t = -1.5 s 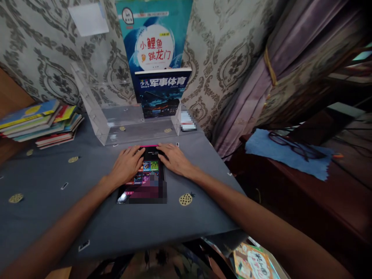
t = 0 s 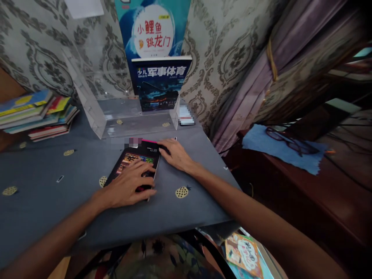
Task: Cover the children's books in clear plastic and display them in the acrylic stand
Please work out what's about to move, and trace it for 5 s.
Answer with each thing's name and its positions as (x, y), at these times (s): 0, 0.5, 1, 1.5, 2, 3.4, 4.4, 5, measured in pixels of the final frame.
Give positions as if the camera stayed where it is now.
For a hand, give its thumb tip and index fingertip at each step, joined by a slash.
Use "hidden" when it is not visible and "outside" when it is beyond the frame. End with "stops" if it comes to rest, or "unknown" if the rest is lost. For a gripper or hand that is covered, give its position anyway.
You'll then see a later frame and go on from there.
black and magenta children's book: (134, 167) (124, 166) (116, 163) (128, 168) (130, 162) (124, 165) stops
left hand: (155, 190)/(153, 189) (149, 170)/(147, 157) (133, 157)/(134, 158) (146, 153)/(146, 156) (126, 154)/(122, 145) (121, 150)/(124, 137) (148, 165)/(143, 164) (147, 161)/(142, 166)
right hand: (160, 149)/(154, 144) (158, 148)/(151, 145) (153, 147)/(147, 147) (153, 149)/(147, 149) (156, 145)/(157, 145) (153, 148)/(154, 144) (158, 147)/(157, 151) (157, 149)/(155, 154)

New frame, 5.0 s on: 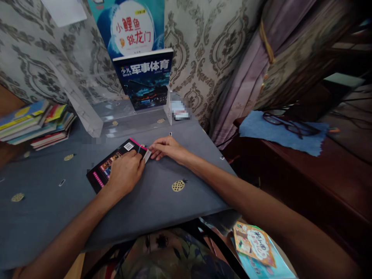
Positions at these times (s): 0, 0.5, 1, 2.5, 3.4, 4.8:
black and magenta children's book: (119, 167) (118, 167) (119, 166) (134, 152) (135, 154) (142, 228)
left hand: (143, 159)/(139, 164) (141, 158)/(139, 165) (137, 165)/(138, 163) (137, 174)/(138, 168) (133, 166)/(135, 156) outside/(126, 230)
right hand: (151, 146)/(150, 151) (151, 146)/(150, 148) (150, 154)/(147, 151) (153, 147)/(144, 148) (146, 149)/(143, 142) (176, 229)/(159, 217)

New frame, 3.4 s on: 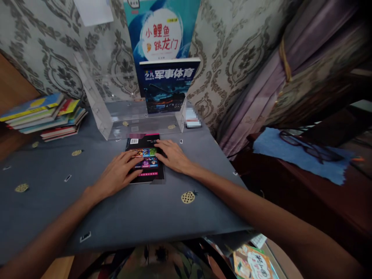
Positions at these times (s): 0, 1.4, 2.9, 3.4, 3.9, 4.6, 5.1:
black and magenta children's book: (144, 157) (146, 239) (142, 169) (141, 170) (120, 179) (119, 174) (120, 174)
left hand: (141, 170)/(143, 159) outside/(131, 240) (123, 150)/(130, 145) (126, 151)/(131, 149) (146, 165)/(141, 161) (145, 170)/(141, 171) (145, 171)/(142, 171)
right hand: (156, 154)/(153, 146) (182, 245)/(166, 229) (155, 153)/(153, 149) (158, 152)/(154, 146) (154, 154)/(147, 151) (156, 150)/(148, 146) (153, 157)/(146, 154)

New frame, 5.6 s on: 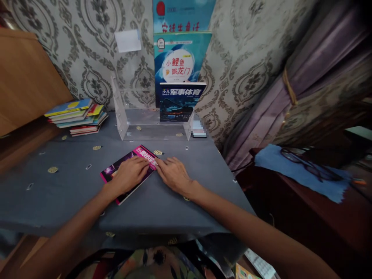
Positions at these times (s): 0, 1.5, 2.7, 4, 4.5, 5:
black and magenta children's book: (131, 171) (141, 156) (140, 157) (140, 158) (140, 157) (150, 137)
left hand: (147, 168)/(149, 166) (145, 177)/(149, 161) (141, 160)/(144, 153) (130, 148)/(130, 142) (126, 146)/(128, 144) (130, 122)/(141, 127)
right hand: (156, 167)/(155, 163) (155, 146)/(154, 142) (147, 178)/(148, 156) (147, 169)/(152, 153) (151, 161)/(153, 144) (168, 143)/(166, 140)

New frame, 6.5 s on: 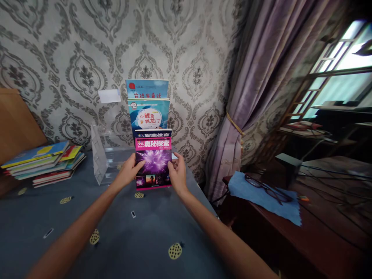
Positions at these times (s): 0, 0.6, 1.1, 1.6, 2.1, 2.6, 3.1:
black and magenta children's book: (153, 162) (152, 143) (153, 131) (153, 134) (153, 143) stops
left hand: (145, 161)/(142, 159) (139, 140)/(138, 138) (139, 130)/(138, 124) (138, 134)/(139, 130) (140, 141)/(141, 139) (139, 144)/(139, 143) (140, 143)/(139, 143)
right hand: (170, 162)/(172, 153) (166, 143)/(164, 137) (167, 132)/(166, 128) (166, 136)/(165, 132) (169, 140)/(166, 136) (169, 143)/(166, 138) (170, 143)/(165, 138)

